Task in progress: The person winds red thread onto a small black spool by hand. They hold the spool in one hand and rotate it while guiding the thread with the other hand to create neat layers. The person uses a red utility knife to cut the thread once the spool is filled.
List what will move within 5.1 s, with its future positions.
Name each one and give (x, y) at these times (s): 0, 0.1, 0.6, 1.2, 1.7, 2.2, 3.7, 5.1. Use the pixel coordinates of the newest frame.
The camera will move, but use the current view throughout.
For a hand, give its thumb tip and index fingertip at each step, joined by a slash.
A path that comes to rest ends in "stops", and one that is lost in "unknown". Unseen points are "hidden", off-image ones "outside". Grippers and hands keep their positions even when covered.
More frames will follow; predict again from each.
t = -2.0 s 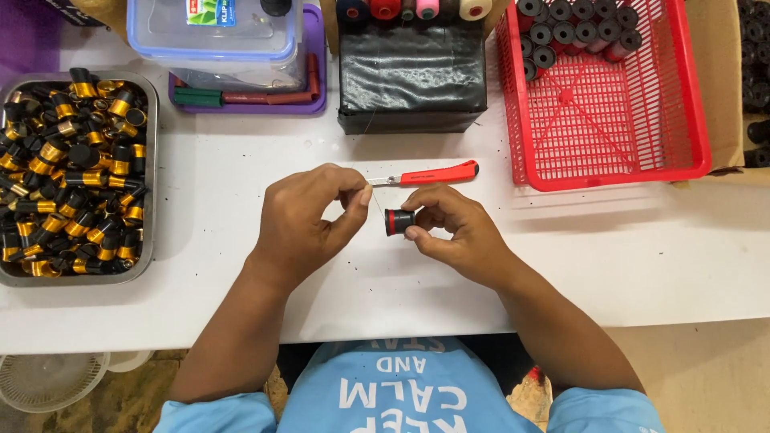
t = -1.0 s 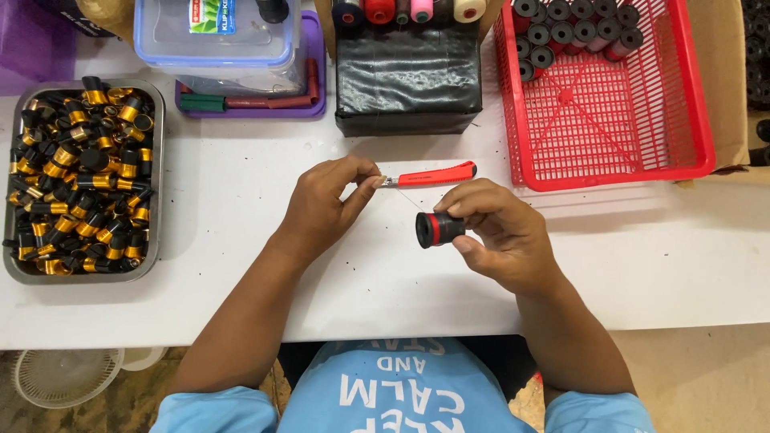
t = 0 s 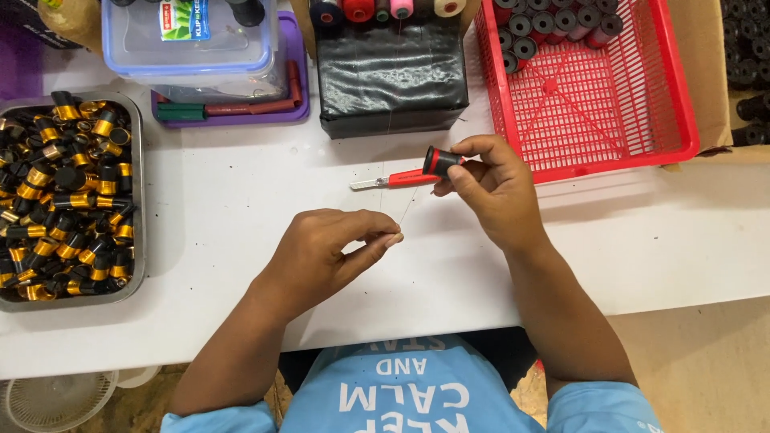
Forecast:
small black spool with red thread band: (442, 162) (429, 175) (398, 202) (390, 228) (406, 235) (457, 211) (392, 217) (432, 187)
left hand: (391, 236)/(400, 234) (386, 234)/(395, 229) (361, 202)/(360, 203) (350, 178)/(349, 184) (361, 176)/(359, 181) (394, 211)/(386, 154) (352, 198)/(351, 203) (390, 208)/(401, 196)
right hand: (455, 171)/(456, 151) (438, 182)/(438, 163) (407, 216)/(406, 191) (403, 238)/(397, 215) (423, 245)/(416, 218) (478, 225)/(479, 194) (404, 228)/(400, 201) (446, 196)/(436, 174)

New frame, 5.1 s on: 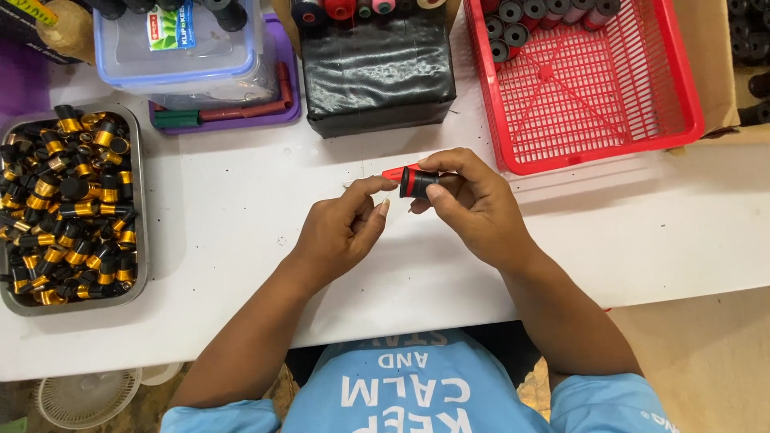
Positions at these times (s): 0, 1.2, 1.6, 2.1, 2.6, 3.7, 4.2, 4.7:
small black spool with red thread band: (419, 183) (431, 184) stops
left hand: (381, 205)/(391, 192) (409, 241)/(417, 191) (406, 242)/(415, 190) (407, 243)/(417, 189) (405, 243)/(416, 191) (411, 253)/(420, 192) (402, 248)/(411, 187) (408, 257)/(417, 193)
right hand: (433, 191)/(422, 169) (428, 195)/(423, 172) (425, 196)/(422, 172) (426, 194)/(422, 178) (422, 202)/(423, 176) (434, 199)/(431, 177) (436, 193)/(421, 165) (420, 200)/(421, 166)

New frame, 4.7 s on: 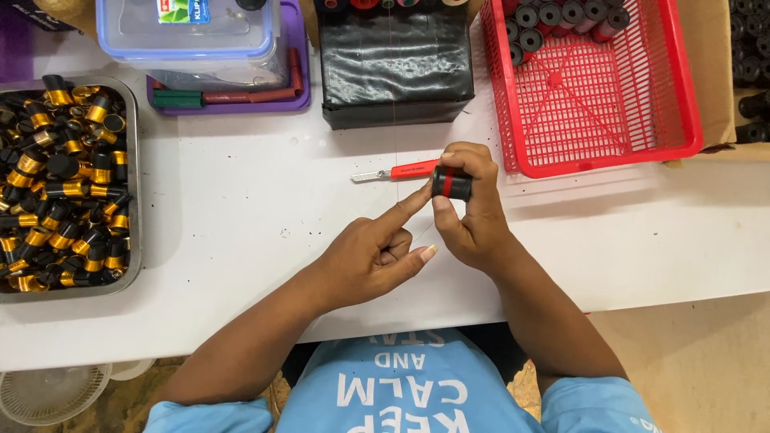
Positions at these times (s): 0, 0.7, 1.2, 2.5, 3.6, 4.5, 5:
small black spool with red thread band: (451, 184) (454, 175) (451, 148) (438, 154) (401, 222) (513, 134) (488, 129)
left hand: (425, 253)/(437, 190) (418, 239)/(426, 186) (411, 221)/(416, 222) (404, 221)/(409, 220) (341, 151)/(348, 158) (398, 205)/(404, 171) (404, 223)/(411, 218)
right hand: (440, 196)/(443, 162) (462, 187)/(443, 155) (458, 154)/(449, 127) (447, 167)/(445, 128) (415, 237)/(406, 207) (542, 151)/(533, 121) (510, 138)/(505, 116)

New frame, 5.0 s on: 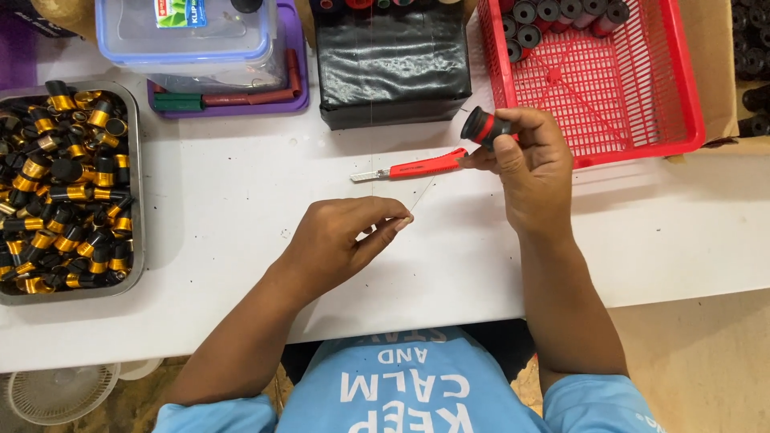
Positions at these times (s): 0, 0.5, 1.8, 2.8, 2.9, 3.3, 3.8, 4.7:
small black spool with red thread band: (485, 127) (406, 186) (407, 227) (466, 138) (456, 142) (412, 184) (402, 210) (429, 209)
left hand: (402, 223)/(408, 218) (359, 188)/(362, 194) (358, 163)/(357, 166) (404, 221)/(409, 216) (400, 221)/(405, 217) (370, 188)/(370, 191) (358, 167)/(358, 168) (373, 173)/(371, 177)
right hand: (507, 136)/(502, 114) (413, 196)/(408, 171) (423, 236)/(409, 217) (479, 146)/(479, 125) (471, 150)/(469, 129) (419, 194)/(415, 166) (415, 221)/(404, 194) (445, 219)/(436, 192)

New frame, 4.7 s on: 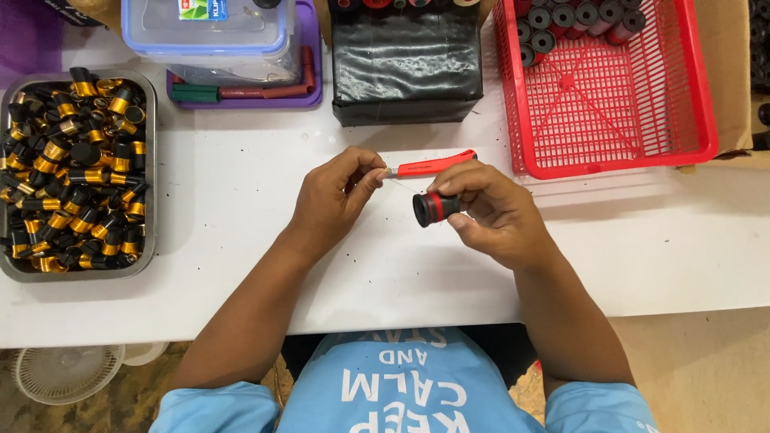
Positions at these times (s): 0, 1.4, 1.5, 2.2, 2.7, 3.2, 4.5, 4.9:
small black spool with red thread band: (436, 207) (411, 188) (410, 195) (407, 206) (408, 219) (433, 178) (422, 141) (405, 176)
left hand: (382, 170)/(380, 173) (375, 182)/(373, 185) (374, 177)/(372, 180) (373, 164)/(370, 165) (372, 163)/(368, 164) (385, 166)/(393, 159) (402, 108)/(395, 119) (380, 129)/(382, 130)
right hand: (451, 217)/(443, 190) (420, 201)/(416, 177) (423, 201)/(416, 184) (421, 215)/(412, 193) (421, 230)/(413, 204) (450, 190)/(447, 154) (429, 148)/(426, 129) (414, 188)/(407, 163)

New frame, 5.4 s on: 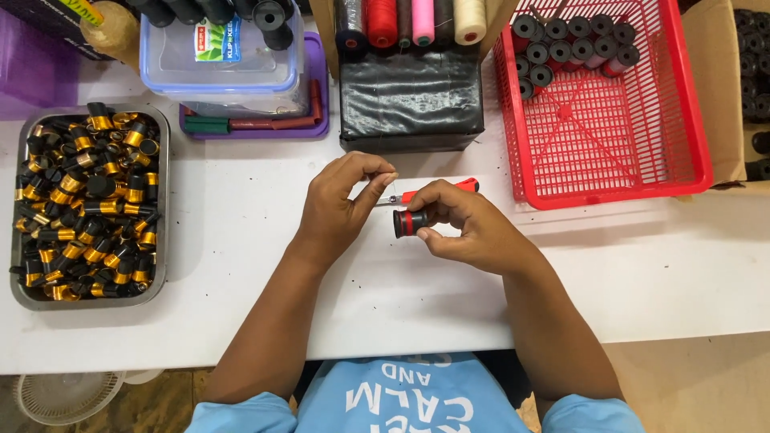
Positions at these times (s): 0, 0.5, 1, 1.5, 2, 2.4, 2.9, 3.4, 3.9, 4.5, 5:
small black spool with red thread band: (410, 223) (439, 208) (462, 161) (420, 201) (427, 202) (427, 194) (420, 192) (427, 197) (430, 198) (426, 193) (429, 190)
red utility knife: (416, 196) (416, 196) (416, 196) (416, 196) (416, 196) (416, 196) (432, 189) (430, 161) (428, 158) stops
left hand: (389, 173)/(393, 170) (397, 177)/(403, 170) (418, 205)/(423, 200) (404, 188)/(406, 189) (405, 187)/(410, 183) (422, 209)/(420, 168) (416, 211)/(412, 170) (422, 213)/(420, 173) (427, 213)/(425, 173) (430, 211)/(424, 172) (430, 206)/(424, 168)
right hand: (420, 235)/(411, 211) (449, 222)/(446, 193) (469, 170)/(470, 149) (426, 212)/(422, 186) (435, 210)/(431, 185) (436, 200)/(434, 177) (435, 206)/(429, 194) (432, 174)/(436, 173) (431, 172)/(431, 168) (386, 201)/(393, 193) (366, 212)/(376, 197)

